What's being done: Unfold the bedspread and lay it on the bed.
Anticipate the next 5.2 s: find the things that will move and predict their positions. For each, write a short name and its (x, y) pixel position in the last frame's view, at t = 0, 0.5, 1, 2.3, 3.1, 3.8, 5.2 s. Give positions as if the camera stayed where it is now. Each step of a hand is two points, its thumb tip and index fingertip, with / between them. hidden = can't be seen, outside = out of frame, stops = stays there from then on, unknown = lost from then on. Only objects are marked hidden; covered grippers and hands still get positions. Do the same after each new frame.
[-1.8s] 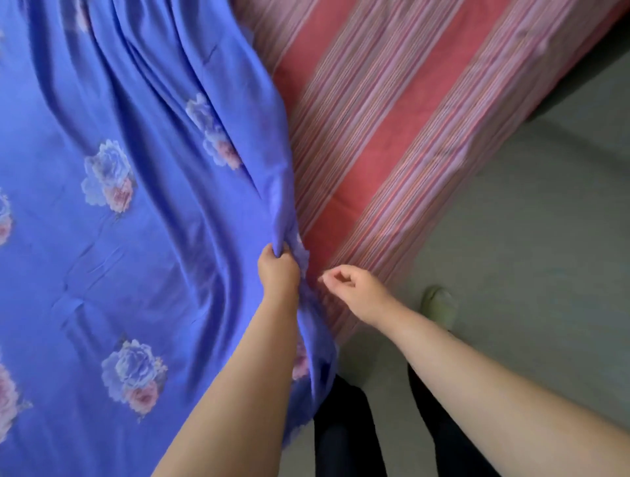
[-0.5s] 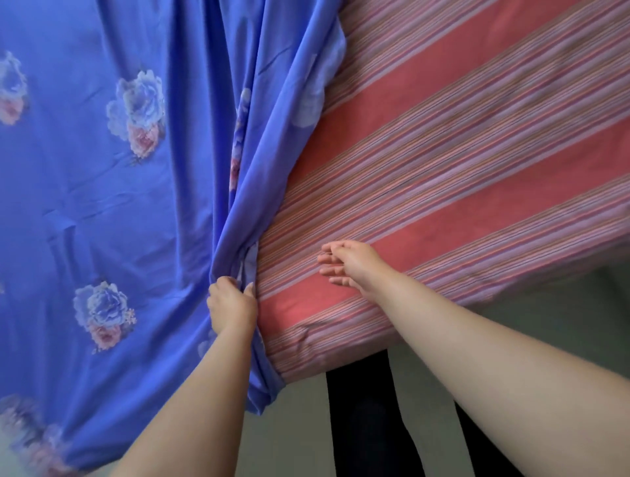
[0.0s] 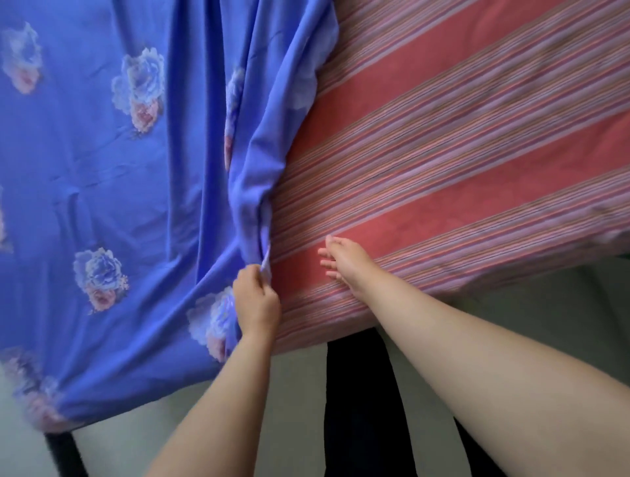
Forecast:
blue floral bedspread: (138, 197) (219, 181) (315, 158) (410, 10) outside outside outside
left hand: (253, 272)/(259, 279) (351, 344)/(359, 343) (528, 286)/(504, 254) (555, 169)/(603, 120) outside/(623, 157) outside outside
right hand: (326, 236)/(322, 245) (483, 153)/(430, 159) (629, 243)/(574, 235) (588, 198)/(603, 195) outside outside outside

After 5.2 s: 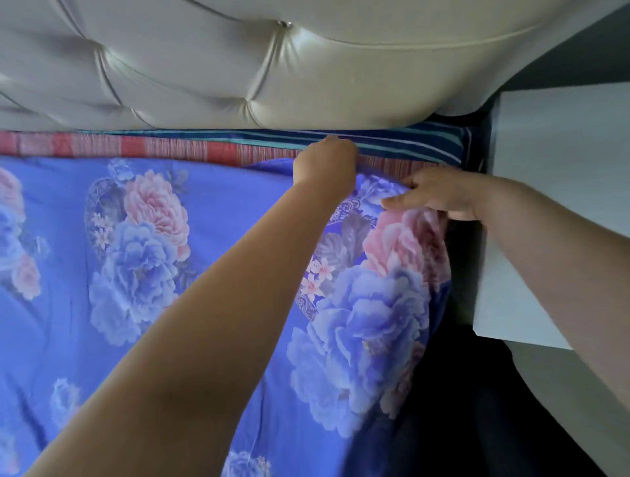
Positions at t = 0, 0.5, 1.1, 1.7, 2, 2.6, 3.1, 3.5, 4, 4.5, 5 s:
blue floral bedspread: (187, 275) (224, 256) (263, 235) (262, 225) (272, 240) (271, 230) (275, 218) (278, 212) (257, 293) (243, 360) (203, 294)
left hand: (338, 163)/(344, 154) (343, 142)/(349, 138) (359, 148)/(361, 142) (369, 156)/(360, 139) (361, 153)/(359, 152) (421, 202)/(416, 149) (429, 202)/(417, 144) (428, 202)/(415, 145) (363, 250)/(351, 216) (352, 386)/(321, 380) outside
right hand: (377, 203)/(384, 214) (436, 162)/(455, 167) (481, 128)/(494, 129) (500, 158)/(498, 159) (484, 147)/(474, 150) (429, 159)/(469, 123) (448, 167)/(463, 124) (442, 152)/(450, 130) (409, 161)/(425, 130) (379, 301)/(369, 269) outside

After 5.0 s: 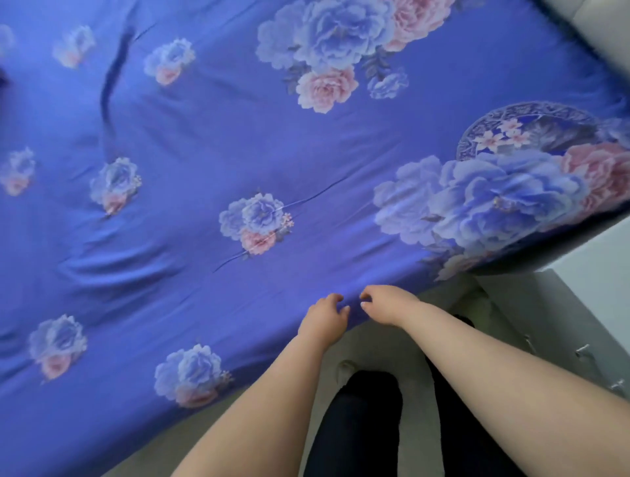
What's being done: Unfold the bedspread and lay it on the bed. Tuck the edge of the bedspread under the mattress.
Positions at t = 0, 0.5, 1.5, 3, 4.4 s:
blue floral bedspread: (266, 187) (266, 187) (266, 187) (266, 187) outside
left hand: (345, 303)/(340, 294) (302, 312)/(300, 302) outside outside outside
right hand: (364, 300)/(362, 296) (339, 297)/(346, 298) outside outside outside

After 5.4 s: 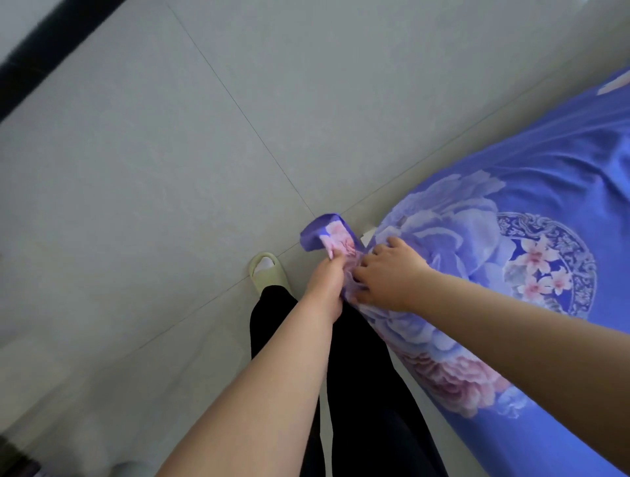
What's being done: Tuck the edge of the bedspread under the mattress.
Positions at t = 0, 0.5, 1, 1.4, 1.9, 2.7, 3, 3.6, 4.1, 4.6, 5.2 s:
blue floral bedspread: (522, 266) (558, 261) (587, 319) (580, 337) (617, 293) outside (560, 290) stops
left hand: (346, 250)/(361, 260) (403, 266)/(405, 260) (434, 312)/(430, 242) (419, 273)/(421, 278) (433, 287)/(398, 262) (386, 214)/(371, 213) outside unknown
right hand: (344, 292)/(365, 281) (383, 242)/(369, 245) (404, 253)/(423, 239) (440, 291)/(463, 260) (452, 227)/(472, 206) (422, 238)/(475, 209) (482, 84)/(484, 108) unknown

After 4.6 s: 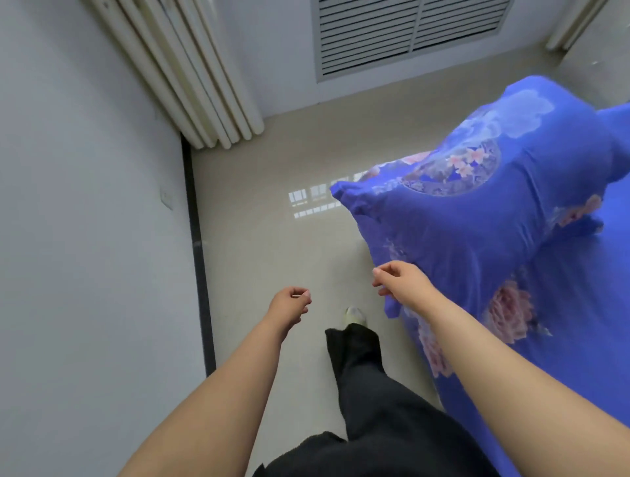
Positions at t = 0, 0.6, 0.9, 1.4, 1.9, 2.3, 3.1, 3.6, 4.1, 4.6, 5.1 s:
blue floral bedspread: (561, 315) (561, 315) (413, 117) (422, 141) (422, 155) (419, 164) (421, 147) (424, 153) (436, 143) (433, 153) outside
left hand: (306, 290)/(308, 291) (299, 156)/(302, 160) (304, 133)/(306, 137) (343, 157)/(345, 159) (375, 175)/(369, 179) (339, 168)/(338, 174) (384, 166)/(388, 168) (381, 162)/(386, 171) (393, 163)/(393, 164) (374, 174)/(367, 179) (388, 133)/(383, 138)
right hand: (373, 268)/(372, 274) (358, 131)/(358, 135) (355, 131)/(357, 140) (376, 152)/(380, 158) (384, 151)/(385, 157) (372, 162)/(377, 172) (398, 146)/(394, 150) (381, 163)/(384, 173) (394, 161)/(402, 173) (393, 160)/(419, 154) (402, 150)/(412, 157)

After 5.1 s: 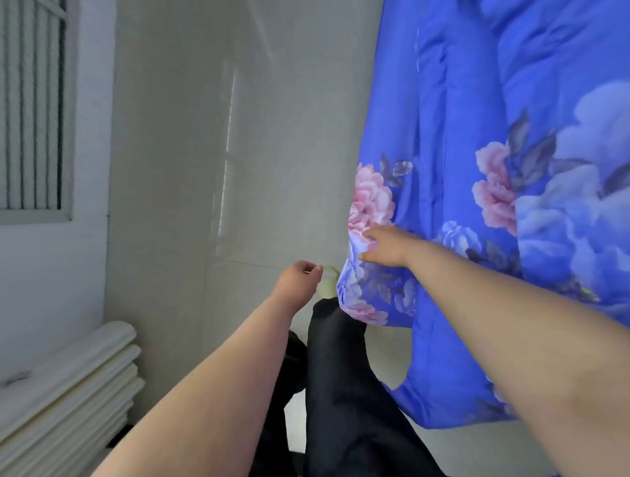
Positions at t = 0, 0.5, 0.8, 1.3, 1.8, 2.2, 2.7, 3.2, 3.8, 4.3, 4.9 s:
blue floral bedspread: (389, 167) (389, 167) (389, 167) (389, 167) (389, 167) (389, 167) (389, 167) outside outside outside outside
left hand: (318, 266)/(318, 273) (251, 118)/(255, 135) outside outside outside outside outside outside outside outside outside
right hand: (359, 257)/(363, 229) (309, 145)/(315, 160) outside outside outside unknown

